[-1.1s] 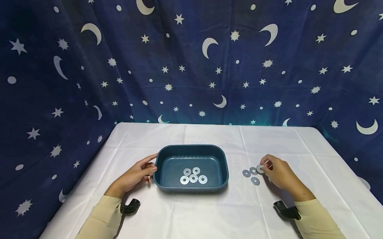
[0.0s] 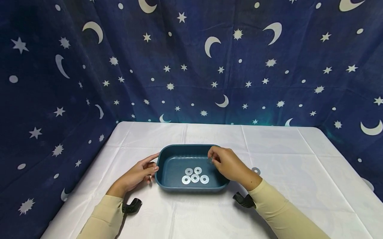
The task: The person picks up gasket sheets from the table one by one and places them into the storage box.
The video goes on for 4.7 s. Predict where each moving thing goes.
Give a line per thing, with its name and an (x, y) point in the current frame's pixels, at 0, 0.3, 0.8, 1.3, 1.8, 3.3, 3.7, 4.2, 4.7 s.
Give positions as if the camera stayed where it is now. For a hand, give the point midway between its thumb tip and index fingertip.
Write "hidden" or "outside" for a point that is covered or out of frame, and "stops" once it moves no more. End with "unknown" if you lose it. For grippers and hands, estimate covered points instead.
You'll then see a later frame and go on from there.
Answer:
silver metal washer: (218, 168) (205, 167) (205, 169) stops
silver metal washer: (248, 173) (248, 173) (248, 173) (248, 173) hidden (249, 174) (248, 175) (243, 169) (209, 167)
right hand: (211, 161) (206, 166) (206, 168) (210, 171) (241, 168) (252, 176) (251, 174) (244, 168) (210, 168)

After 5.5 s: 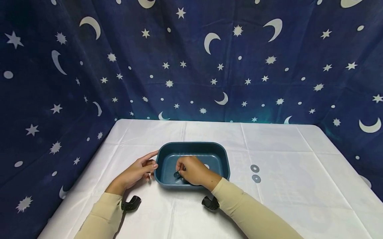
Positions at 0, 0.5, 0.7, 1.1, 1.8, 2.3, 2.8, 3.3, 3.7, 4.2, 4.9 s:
silver metal washer: (255, 169) (255, 169) (255, 169) (255, 169) (254, 169) (254, 169) (255, 169) (250, 167) (235, 156) (198, 158) (180, 168)
right hand: (179, 173) (177, 172) (180, 170) (211, 166) (251, 162) (257, 169) (258, 170) (253, 167) (239, 155) (201, 157) (182, 167)

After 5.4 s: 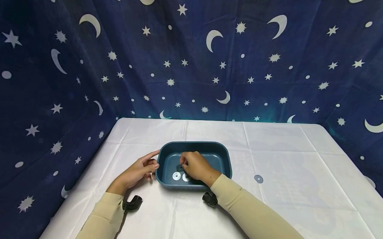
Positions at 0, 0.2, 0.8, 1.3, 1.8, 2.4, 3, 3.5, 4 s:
silver metal washer: (259, 179) (259, 179) (259, 179) (259, 179) (260, 179) (260, 179) (245, 164) (207, 156) (202, 160)
right hand: (183, 165) (185, 164) (216, 164) (250, 168) (260, 178) (262, 181) (247, 166) (209, 156) (203, 159)

